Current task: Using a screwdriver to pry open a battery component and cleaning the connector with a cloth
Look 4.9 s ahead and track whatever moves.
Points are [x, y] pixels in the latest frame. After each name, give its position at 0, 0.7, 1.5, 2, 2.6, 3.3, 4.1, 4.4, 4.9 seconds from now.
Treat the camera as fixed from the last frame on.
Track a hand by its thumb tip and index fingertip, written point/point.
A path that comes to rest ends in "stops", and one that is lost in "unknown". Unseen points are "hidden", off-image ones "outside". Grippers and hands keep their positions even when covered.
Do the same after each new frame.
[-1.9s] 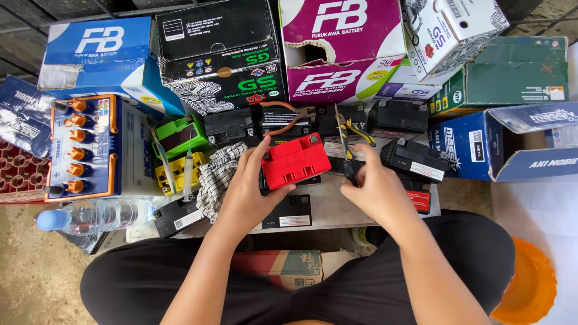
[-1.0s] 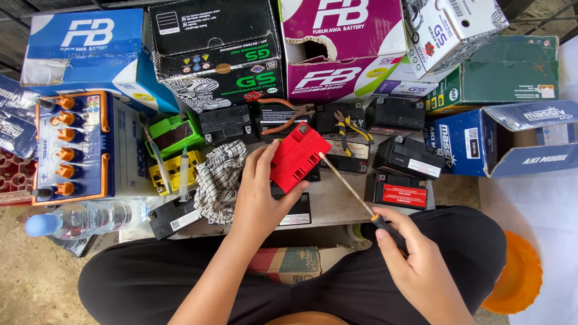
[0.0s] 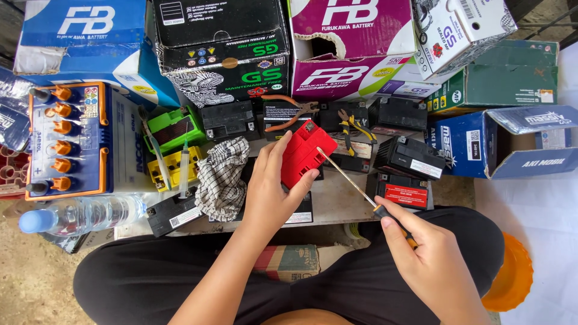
screwdriver with black and orange handle: [374, 205] [373, 204] [369, 207] [373, 205] [371, 204] [368, 207] [373, 197] [374, 199] [359, 202]
right hand: [386, 226]/[377, 200] [387, 224]/[378, 201] [380, 226]/[372, 201] [387, 219]/[370, 202] [381, 224]/[375, 197] [377, 224]/[364, 199] [386, 214]/[369, 192] [387, 213]/[370, 195] [369, 224]/[358, 196]

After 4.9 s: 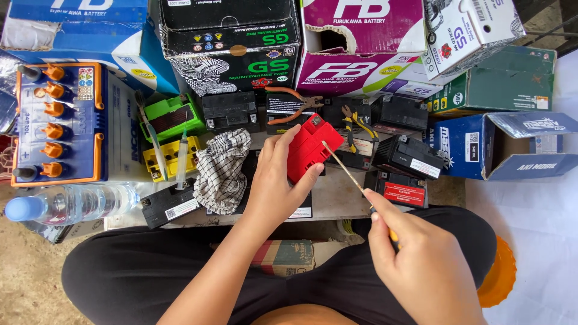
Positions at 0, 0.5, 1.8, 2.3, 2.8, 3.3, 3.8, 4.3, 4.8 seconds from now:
small battery with red top: [311, 146] [312, 145] [312, 145] [314, 144] [315, 144] [320, 147] [328, 156] [325, 152] [324, 153]
screwdriver with black and orange handle: [368, 199] [382, 196] [381, 197] [380, 196] [376, 198] [359, 192] [385, 170] [377, 168] [363, 169]
left hand: [319, 166]/[298, 129] [319, 167]/[299, 127] [320, 165]/[298, 127] [336, 166]/[303, 111] [330, 162]/[308, 116] [334, 170]/[314, 121] [341, 177]/[316, 129] [336, 171]/[312, 124] [338, 172]/[312, 129]
right hand: [378, 221]/[368, 192] [397, 208]/[377, 190] [392, 213]/[378, 192] [385, 214]/[380, 189] [381, 217]/[376, 191] [366, 207]/[357, 186] [389, 184]/[385, 164] [376, 181]/[375, 165] [367, 182]/[366, 167]

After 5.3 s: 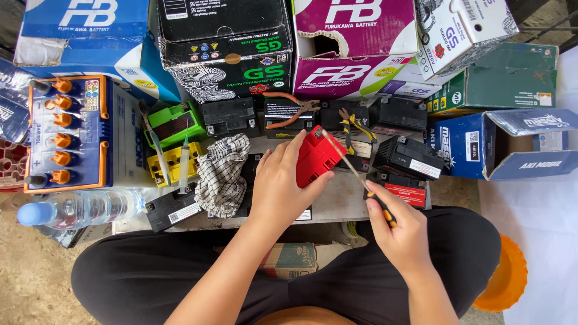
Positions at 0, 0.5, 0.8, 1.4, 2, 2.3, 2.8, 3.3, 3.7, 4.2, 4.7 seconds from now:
screwdriver with black and orange handle: [366, 188] [382, 212] [383, 212] [379, 213] [373, 215] [369, 215] [381, 210] [376, 216] [375, 215] [364, 225] [354, 228]
left hand: [330, 174]/[303, 132] [330, 176]/[304, 134] [330, 175]/[306, 135] [331, 175]/[305, 135] [331, 175]/[305, 136] [329, 176]/[305, 137] [334, 180]/[294, 132] [335, 174]/[303, 138] [335, 175]/[299, 131] [316, 198]/[292, 143] [313, 197]/[289, 144]
right hand: [371, 203]/[370, 184] [388, 228]/[383, 204] [389, 228]/[384, 204] [384, 229]/[379, 205] [379, 233]/[374, 208] [375, 233]/[370, 209] [384, 227]/[381, 204] [381, 233]/[376, 209] [380, 231]/[373, 210] [369, 242]/[363, 215] [359, 247]/[351, 221]

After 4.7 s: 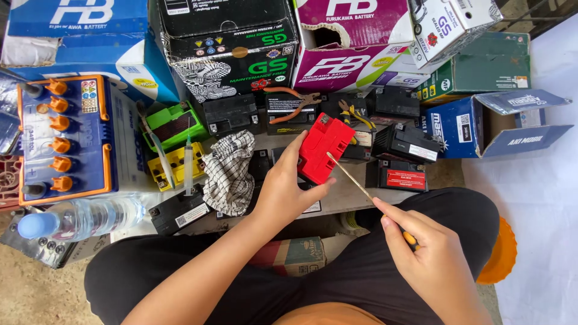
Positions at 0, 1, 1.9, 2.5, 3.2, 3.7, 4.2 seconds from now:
screwdriver with black and orange handle: [378, 206] [380, 195] [383, 202] [385, 194] [383, 198] [383, 206] [378, 207]
right hand: [386, 223]/[375, 200] [388, 213]/[379, 193] [392, 215]/[382, 196] [396, 211]/[384, 192] [396, 217]/[381, 196] [391, 220]/[381, 201] [387, 223]/[377, 204]

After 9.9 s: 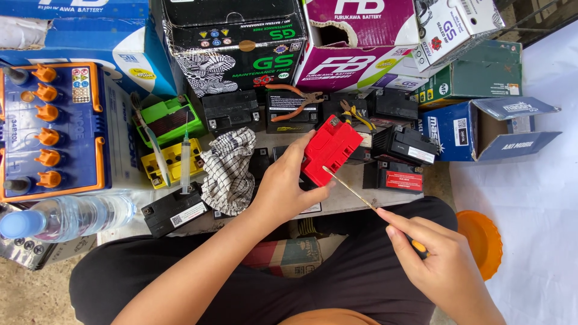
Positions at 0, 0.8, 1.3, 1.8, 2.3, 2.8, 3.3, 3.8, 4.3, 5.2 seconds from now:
screwdriver with black and orange handle: [380, 214] [379, 217] [377, 218] [381, 216] [384, 210] [384, 211] [387, 205] [384, 210] [382, 210] [392, 199]
right hand: [392, 231]/[379, 210] [390, 234]/[378, 213] [386, 236]/[376, 213] [391, 234]/[380, 211] [393, 227]/[385, 206] [392, 227]/[382, 208] [396, 223]/[387, 203] [393, 227]/[384, 206] [391, 228]/[381, 207] [403, 216]/[388, 196]

